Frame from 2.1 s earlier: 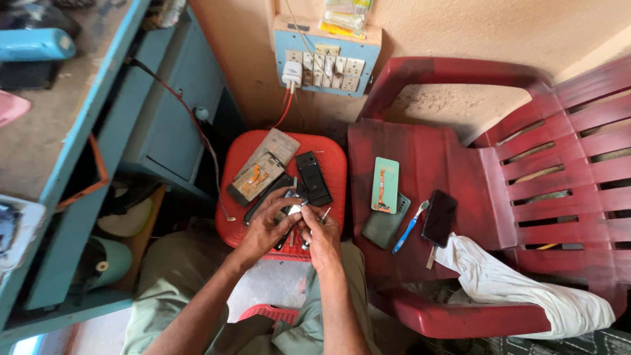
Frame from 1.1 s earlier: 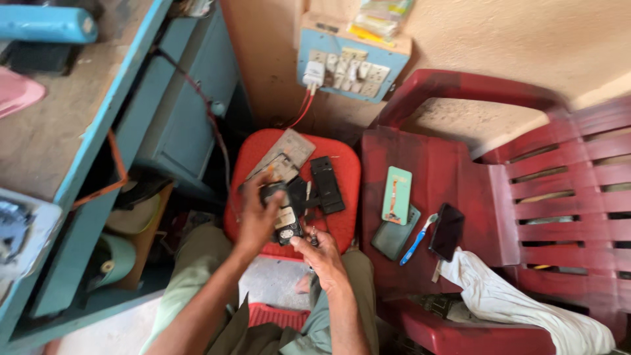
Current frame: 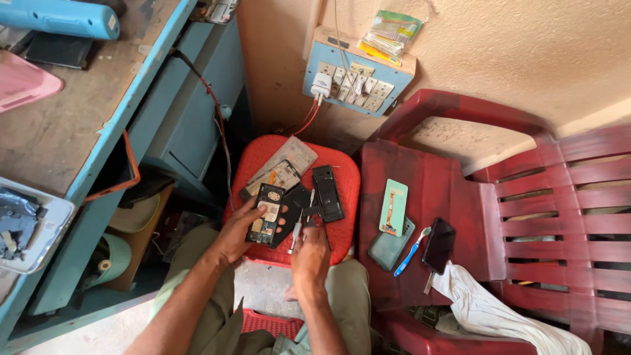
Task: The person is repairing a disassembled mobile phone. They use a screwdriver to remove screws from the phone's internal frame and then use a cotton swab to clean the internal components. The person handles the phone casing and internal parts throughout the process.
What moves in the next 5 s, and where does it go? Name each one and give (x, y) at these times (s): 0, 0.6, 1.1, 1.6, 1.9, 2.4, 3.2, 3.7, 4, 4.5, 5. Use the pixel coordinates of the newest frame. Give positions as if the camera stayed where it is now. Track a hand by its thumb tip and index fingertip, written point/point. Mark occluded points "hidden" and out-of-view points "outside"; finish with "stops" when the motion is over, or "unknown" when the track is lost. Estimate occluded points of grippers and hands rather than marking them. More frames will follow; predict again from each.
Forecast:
phone circuit board with small screen: (265, 215) (267, 216) (277, 226) (291, 232) (298, 230) (300, 229) (299, 229) (298, 231) (300, 235) (303, 239) (299, 230)
black phone front casing with keypad: (265, 217) (267, 218) (277, 228) (291, 234) (298, 232) (300, 231) (298, 231) (298, 232) (300, 236) (302, 240) (299, 232)
thin metal pry tool: (312, 199) (313, 221) (340, 223) (377, 204) (380, 185) (373, 155) (356, 128) (357, 115) (351, 113) (368, 140) (370, 154)
left hand: (262, 205)/(274, 195) (266, 207)/(276, 197) (268, 205)/(295, 222) (281, 213)/(304, 224) (286, 215)/(306, 219) (292, 218)/(310, 214) (288, 214)/(308, 225) (292, 213)/(312, 223) (295, 216)/(316, 221) (302, 220)/(318, 232) (294, 209)/(314, 222)
right hand: (299, 238)/(302, 234) (294, 244)/(303, 228) (310, 240)/(310, 235) (323, 220)/(321, 218) (323, 218)/(323, 216) (323, 217)/(324, 215) (319, 219)/(317, 219) (324, 218)/(323, 212) (322, 220)/(320, 213) (335, 223)/(333, 219) (341, 222)/(340, 218)

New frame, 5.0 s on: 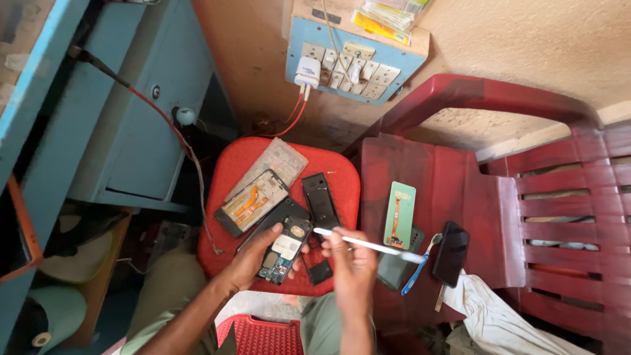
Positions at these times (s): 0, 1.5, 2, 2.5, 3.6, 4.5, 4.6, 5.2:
phone circuit board with small screen: (285, 249) (286, 242) (283, 242) (277, 247) (356, 246) (324, 248) (315, 248) (252, 208)
black phone front casing with keypad: (285, 251) (284, 244) (281, 243) (273, 251) (259, 247) (254, 258) stops
thin metal pry tool: (369, 246) (331, 260) (346, 253) (347, 238) (381, 264) (354, 261) (338, 265) (317, 226)
white keypad membrane: hidden hidden hidden hidden (347, 265) (320, 266) (315, 264) (290, 251)
left hand: (278, 225)/(303, 236) (275, 224)/(302, 230) (272, 221)/(297, 232) (265, 218)/(298, 234) (273, 210)/(280, 207) (308, 257)/(308, 236) (311, 263)/(313, 239) (262, 222)/(260, 205)
right hand: (334, 236)/(333, 230) (309, 235)/(310, 229) (313, 236)/(313, 231) (324, 236)/(317, 235) (375, 230)/(363, 213) (334, 222)/(330, 209) (326, 226)/(322, 211) (309, 249)/(321, 263)

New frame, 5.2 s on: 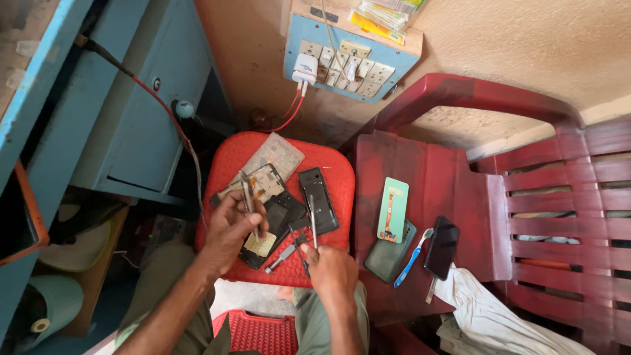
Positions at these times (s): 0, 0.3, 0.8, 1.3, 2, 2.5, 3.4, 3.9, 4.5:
phone circuit board with small screen: (249, 204) (265, 215) (267, 214) (282, 229) (281, 218) (287, 240) (290, 239) (291, 235) (280, 221)
thin metal pry tool: (313, 221) (301, 224) (304, 200) stops
white keypad membrane: (285, 246) (270, 237) (281, 228) (301, 232) (300, 215) (293, 226) (295, 230) (294, 228) (284, 223)
left hand: (259, 217)/(256, 201) (273, 222)/(272, 208) (268, 215)/(282, 206) (273, 223)/(283, 216) (270, 216)/(280, 211) (294, 240)/(302, 232) (295, 243)/(303, 229) (295, 242)/(299, 226) (284, 233)/(279, 209)
right hand: (304, 245)/(315, 259) (297, 240)/(311, 249) (289, 232)/(292, 220) (311, 231)/(315, 221) (312, 230)/(319, 217) (309, 229)/(312, 221) (309, 231)/(311, 225) (308, 232)/(311, 228) (290, 233)/(302, 223)

